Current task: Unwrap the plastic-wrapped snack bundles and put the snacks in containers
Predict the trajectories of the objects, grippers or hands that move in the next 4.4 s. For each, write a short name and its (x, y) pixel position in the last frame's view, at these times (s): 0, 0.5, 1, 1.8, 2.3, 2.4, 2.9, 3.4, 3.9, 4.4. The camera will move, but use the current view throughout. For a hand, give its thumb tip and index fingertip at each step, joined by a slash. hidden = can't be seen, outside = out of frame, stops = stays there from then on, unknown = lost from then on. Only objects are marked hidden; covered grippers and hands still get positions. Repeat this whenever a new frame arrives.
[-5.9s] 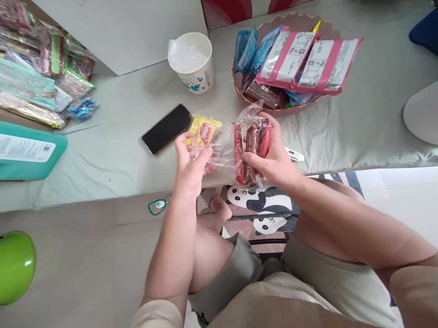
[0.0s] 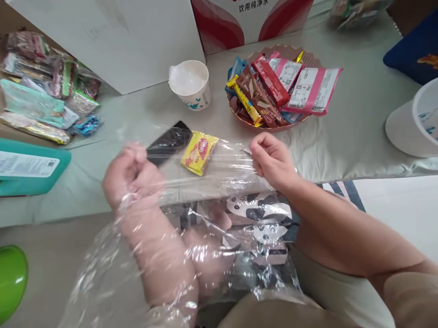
large clear plastic wrap sheet: (198, 205) (210, 179) (223, 168) (213, 153) (213, 168) (217, 168) (214, 167) (214, 172) (214, 171) (215, 179)
left hand: (146, 146)/(142, 164) (169, 147)/(171, 152) (174, 147)/(174, 153) (144, 145)/(154, 154) (180, 140)/(177, 149) (216, 164)/(205, 165) (235, 206)/(239, 212) (236, 211)/(239, 216) (237, 213)/(240, 225) (176, 210)/(187, 197)
right hand: (249, 139)/(256, 148) (257, 149)/(266, 143) (290, 125)/(288, 127) (266, 163)/(273, 142) (251, 172)/(242, 163) (248, 174)/(242, 167) (246, 174)/(243, 171) (247, 175)/(243, 171) (248, 201)/(238, 185) (252, 186)/(255, 191)

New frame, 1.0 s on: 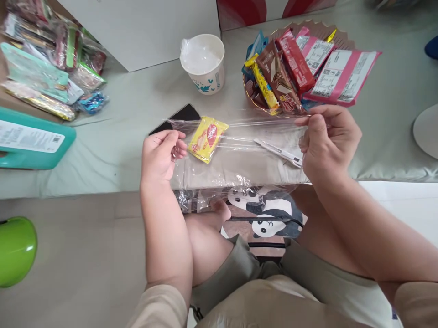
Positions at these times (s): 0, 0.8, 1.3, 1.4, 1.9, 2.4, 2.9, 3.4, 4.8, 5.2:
large clear plastic wrap sheet: (233, 155) (224, 138) (220, 156) (224, 156) (221, 155) (221, 160) (222, 159) (224, 166) (216, 148) (211, 143)
left hand: (181, 131)/(181, 137) (150, 126)/(160, 136) (189, 120)/(185, 131) (227, 149)/(213, 151) (240, 197)/(243, 203) (240, 202)/(242, 207) (242, 203)/(244, 215) (180, 195)/(192, 182) (154, 154)/(160, 162) (155, 147)/(160, 154)
right hand: (313, 112)/(308, 116) (280, 153)/(290, 130) (260, 163)/(250, 153) (256, 165)/(249, 158) (254, 166)/(250, 162) (254, 166)/(250, 162) (255, 192)/(245, 175) (261, 177)/(263, 182) (264, 125)/(266, 128) (255, 150)/(259, 135)

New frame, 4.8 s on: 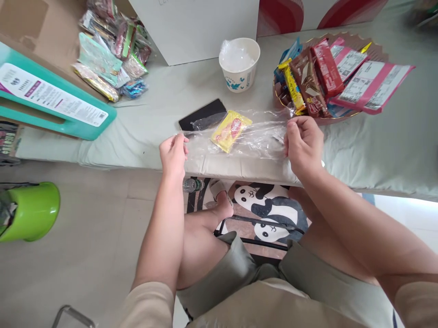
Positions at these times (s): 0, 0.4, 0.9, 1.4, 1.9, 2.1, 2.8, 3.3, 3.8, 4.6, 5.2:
large clear plastic wrap sheet: (240, 137) (235, 132) (234, 134) (237, 134) (247, 136) (252, 138) (253, 157) (275, 163) (285, 151) (272, 164) (271, 164)
left hand: (182, 137)/(187, 144) (183, 131)/(187, 138) (186, 133)/(185, 132) (191, 148)/(193, 143) (233, 164)/(235, 148) (224, 164)/(236, 148) (232, 191)/(249, 190) (245, 197)/(246, 151) (268, 165)/(263, 170) (251, 163)/(239, 171) (251, 164)/(242, 171)
right hand: (287, 121)/(288, 126) (275, 144)/(281, 130) (278, 138)/(276, 130) (274, 153)/(274, 137) (261, 153)/(259, 156) (272, 156)/(270, 158) (254, 185)/(251, 178) (286, 180)/(289, 184) (294, 161)/(296, 163) (287, 176)/(299, 137) (271, 186)/(260, 165)

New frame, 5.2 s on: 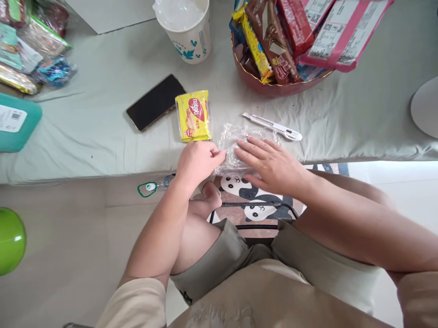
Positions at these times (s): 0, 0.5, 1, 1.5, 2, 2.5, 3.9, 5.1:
large clear plastic wrap sheet: (243, 150) (241, 148) (244, 148) (243, 165) (236, 161) (237, 162) (245, 134) (240, 158)
left hand: (223, 153)/(213, 163) (222, 149)/(211, 161) (222, 185)/(210, 127) (224, 135)/(214, 149) (212, 129)/(199, 141) (223, 132)/(206, 141) (231, 143)/(222, 137) (217, 156)/(226, 139)
right hand: (247, 174)/(233, 153) (267, 170)/(242, 169) (267, 163)/(267, 165) (277, 137)/(264, 157) (265, 140)/(260, 124) (258, 147)/(257, 129) (285, 106)/(268, 110) (269, 138)/(264, 123)

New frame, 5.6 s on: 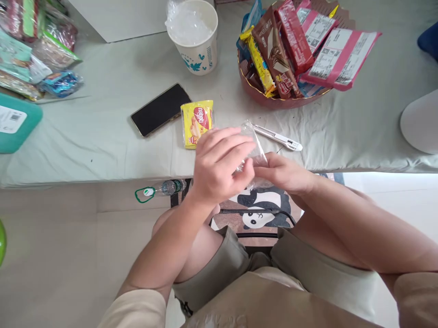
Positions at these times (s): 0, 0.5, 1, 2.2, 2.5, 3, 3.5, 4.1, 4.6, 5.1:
large clear plastic wrap sheet: (250, 150) (244, 151) (232, 72) (189, 14) stops
yellow snack packet: (197, 123) (197, 123) (197, 123) (197, 123) (198, 120) (213, 123) (229, 131) (198, 122) (236, 134) (239, 140)
white utility knife: (277, 138) (277, 138) (277, 138) (277, 138) (264, 131) (265, 133) (248, 137) (262, 129) (262, 125) (261, 118)
small clear plastic wrap: hidden hidden hidden hidden hidden (214, 122) (231, 131) (200, 122) (239, 136) (242, 140)
left hand: (246, 156)/(251, 144) (241, 153)/(244, 147) (206, 121)/(207, 128) (179, 114)/(185, 129) (213, 136)/(200, 111) (207, 121)/(215, 96) (226, 117)/(230, 105) (173, 97)/(192, 89) (230, 121)/(242, 111) (238, 125)/(246, 110)
right hand: (242, 175)/(252, 182) (248, 157)/(246, 147) (238, 81)/(248, 75) outside/(201, 15) (272, 132)/(265, 138) (271, 137)/(271, 138) (244, 139)/(242, 155) (264, 136)/(260, 130) (249, 146)/(250, 133) (252, 146)/(250, 150)

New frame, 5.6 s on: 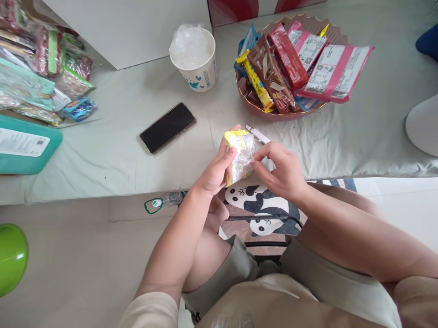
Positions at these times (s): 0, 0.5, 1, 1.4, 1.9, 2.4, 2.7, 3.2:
yellow snack packet: (240, 156) (237, 177) (240, 163) (219, 148) (222, 147) (229, 147) (236, 151) (254, 155)
small clear plastic wrap: (244, 156) (263, 154) (256, 130) (216, 122) (213, 118) (227, 147) (226, 146) (243, 129)
left hand: (235, 142)/(238, 123) (238, 163)/(252, 165) (241, 148)/(256, 144) (198, 128)/(220, 119) (215, 139)/(215, 116) (211, 129)/(232, 128) (219, 132)/(239, 127) (232, 148)/(223, 133)
right hand: (254, 159)/(255, 166) (286, 132)/(290, 139) (245, 172)/(243, 168) (240, 194)/(238, 200) (246, 170)/(251, 165) (243, 210)/(249, 215) (248, 227)/(249, 215) (250, 159)/(260, 150)

